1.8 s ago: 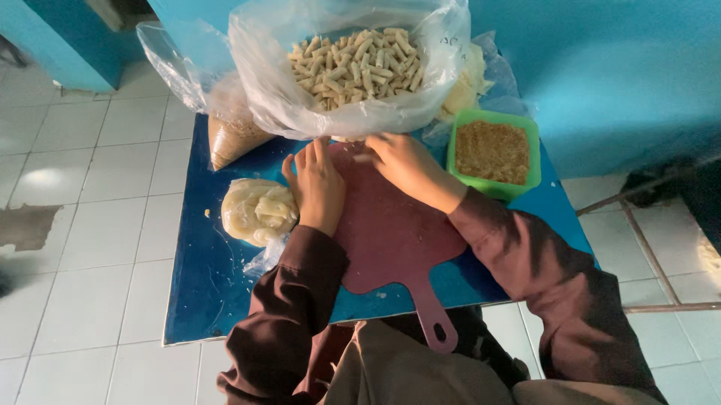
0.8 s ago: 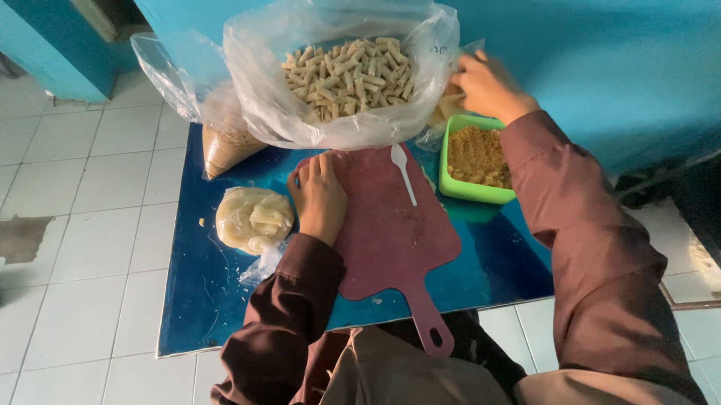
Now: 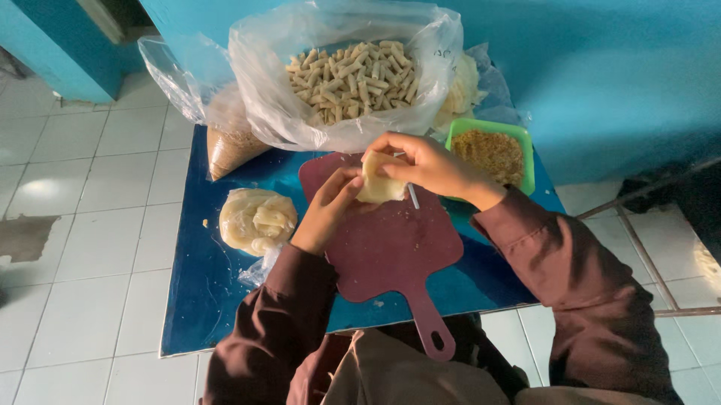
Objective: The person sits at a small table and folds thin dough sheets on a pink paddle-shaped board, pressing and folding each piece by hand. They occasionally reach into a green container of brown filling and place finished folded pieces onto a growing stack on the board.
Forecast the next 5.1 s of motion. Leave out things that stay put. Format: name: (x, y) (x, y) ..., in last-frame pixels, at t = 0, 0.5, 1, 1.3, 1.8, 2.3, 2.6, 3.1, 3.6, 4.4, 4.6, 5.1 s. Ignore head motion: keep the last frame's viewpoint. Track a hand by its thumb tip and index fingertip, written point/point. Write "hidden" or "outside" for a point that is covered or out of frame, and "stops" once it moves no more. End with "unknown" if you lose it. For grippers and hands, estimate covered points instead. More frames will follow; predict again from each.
small stack of dough sheets: (380, 180) (362, 185) (364, 180) (375, 184) (376, 181) (361, 206) (336, 202) (347, 224) hidden hidden hidden hidden
thin dough sheet: hidden hidden hidden hidden hidden (389, 190) (401, 165) (371, 184) (368, 183) stops
left hand: (356, 181)/(368, 175) (350, 188)/(349, 185) (337, 186)/(357, 174) (360, 202)/(373, 181) (372, 206)/(380, 179) (350, 200)/(361, 197) (310, 184)/(329, 192) (344, 184)/(338, 193) (350, 199)/(351, 194) (348, 196)/(347, 192) stops
right hand: (383, 172)/(367, 158) (372, 180)/(364, 159) (419, 203)/(400, 185) (384, 213)/(380, 199) (384, 203)/(385, 196) (413, 169)/(409, 168) (420, 148)/(414, 147) (386, 190)/(379, 183) (380, 191)/(369, 176) (373, 175)/(372, 166) stops

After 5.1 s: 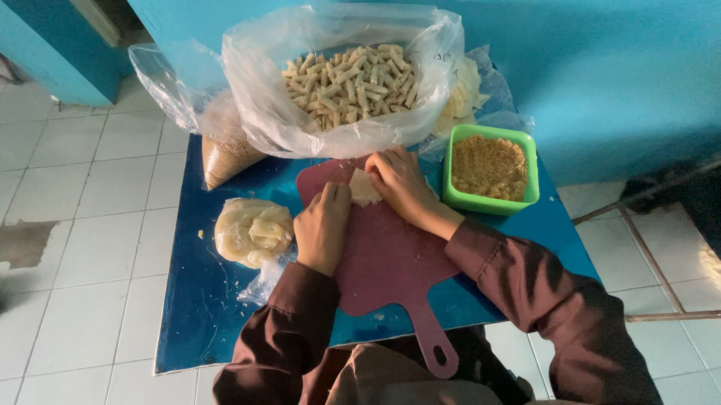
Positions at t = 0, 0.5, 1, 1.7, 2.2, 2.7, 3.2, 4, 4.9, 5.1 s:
small stack of dough sheets: hidden (352, 207) (358, 175) (351, 176) (356, 180) (357, 183) (373, 212) (369, 209) (334, 203) (337, 231)
left hand: (343, 201)/(343, 197) (338, 183)/(338, 176) (353, 200)/(353, 181) (350, 195)/(345, 178) (350, 197)/(345, 179) (352, 197)/(348, 190) (360, 201)/(362, 201) (355, 197)/(362, 202) (309, 183)/(329, 180) (340, 182)/(353, 192)
right hand: (372, 177)/(369, 170) (359, 201)/(348, 173) (369, 192)/(367, 181) (366, 208)/(367, 193) (376, 192)/(376, 187) (372, 196)/(369, 186) (373, 199)/(374, 191) (377, 198)/(376, 190) (384, 173)/(384, 170) (383, 181)/(377, 175)

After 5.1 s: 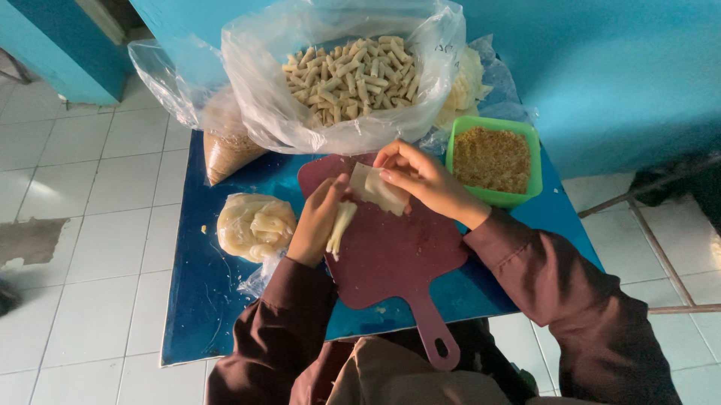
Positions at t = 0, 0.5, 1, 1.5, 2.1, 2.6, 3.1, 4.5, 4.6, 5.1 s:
small stack of dough sheets: (340, 225) (350, 230) (352, 229) (353, 230) (349, 203) (369, 197) (369, 191) hidden hidden hidden
thin dough sheet: (384, 190) (368, 185) (368, 184) (369, 185) hidden hidden hidden hidden hidden hidden
left hand: (342, 176)/(355, 187) (352, 183)/(348, 176) (355, 187)/(345, 182) (355, 189)/(345, 183) (336, 172)/(338, 169) (362, 191)/(363, 175) (360, 198)/(363, 164) (359, 197)/(356, 187) stops
right hand: (385, 175)/(379, 169) (381, 176)/(375, 162) (382, 177)/(376, 171) (385, 183)/(378, 178) (358, 212)/(349, 172) (382, 185)/(372, 175) stops

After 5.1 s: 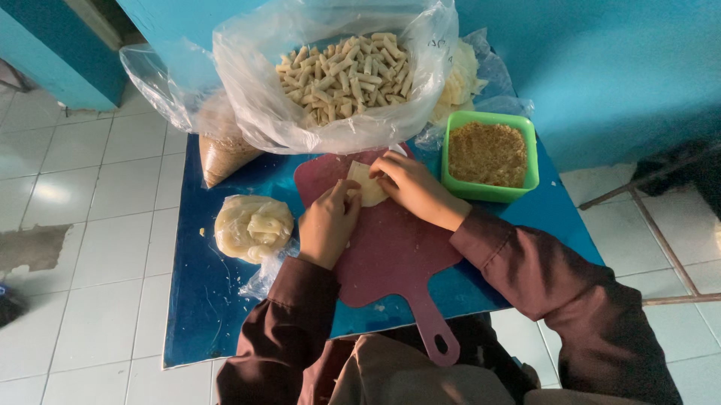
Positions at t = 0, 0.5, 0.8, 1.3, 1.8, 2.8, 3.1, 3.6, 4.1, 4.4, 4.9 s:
small stack of dough sheets: hidden hidden hidden (367, 198) (362, 188) (362, 180) (360, 183) (324, 199) (331, 246) hidden hidden
thin dough sheet: hidden hidden hidden hidden hidden hidden hidden (377, 177) (365, 189) stops
left hand: (358, 194)/(355, 186) (360, 194)/(356, 186) (330, 182)/(332, 167) (363, 200)/(359, 168) (350, 186)/(355, 179) (356, 193)/(355, 173) (349, 188)/(355, 173) (301, 179)/(315, 177) (356, 196)/(363, 183) (357, 196)/(358, 181) (359, 197)/(352, 184)
right hand: (381, 183)/(375, 175) (381, 183)/(375, 176) (368, 191)/(366, 178) (373, 195)/(372, 181) (375, 189)/(376, 182) (368, 206)/(370, 190) (371, 194)/(371, 188) (404, 153)/(400, 156) (377, 177)/(367, 168) (378, 182)/(380, 184) (380, 190)/(380, 174)

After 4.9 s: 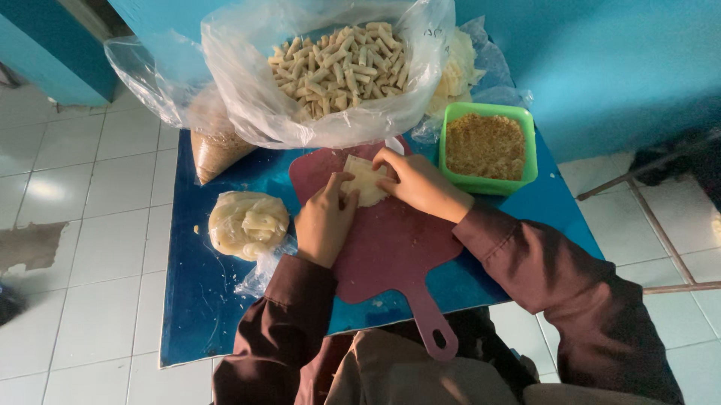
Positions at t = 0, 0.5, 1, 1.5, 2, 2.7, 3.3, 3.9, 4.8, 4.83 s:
small stack of dough sheets: hidden hidden hidden (371, 186) (350, 175) (313, 190) hidden hidden hidden hidden
thin dough sheet: hidden hidden hidden hidden hidden (382, 153) (364, 185) (367, 189) stops
left hand: (356, 191)/(349, 178) (358, 195)/(352, 184) (344, 186)/(333, 168) (358, 189)/(361, 180) (344, 181)/(348, 177) (292, 178)/(298, 178) (356, 188)/(361, 176) (360, 204)/(347, 186) (362, 206)/(355, 192) (363, 206)/(355, 193)
right hand: (377, 184)/(377, 168) (379, 188)/(376, 175) (372, 184)/(373, 172) (376, 173)/(373, 160) (361, 203)/(362, 192) (403, 136)/(395, 140) (373, 176)/(367, 171) (377, 190)/(382, 175) (378, 190)/(380, 181) (378, 190)/(380, 181)

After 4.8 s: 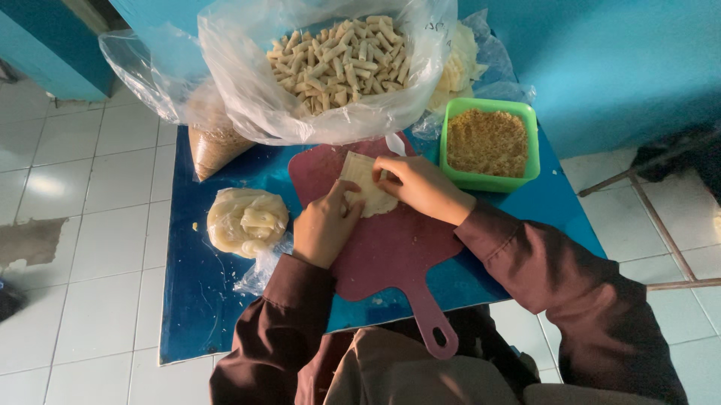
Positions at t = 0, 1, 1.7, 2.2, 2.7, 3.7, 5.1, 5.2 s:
left hand: (363, 203)/(355, 189) (358, 199)/(342, 167) (364, 196)/(349, 179) (363, 197)/(357, 188) stops
right hand: (378, 186)/(380, 177) (380, 194)/(382, 182) (389, 196)/(389, 180) (387, 199)/(390, 183) (415, 159)/(422, 157) (422, 63)/(410, 59) (453, 46)/(463, 39) (453, 45)/(457, 35)

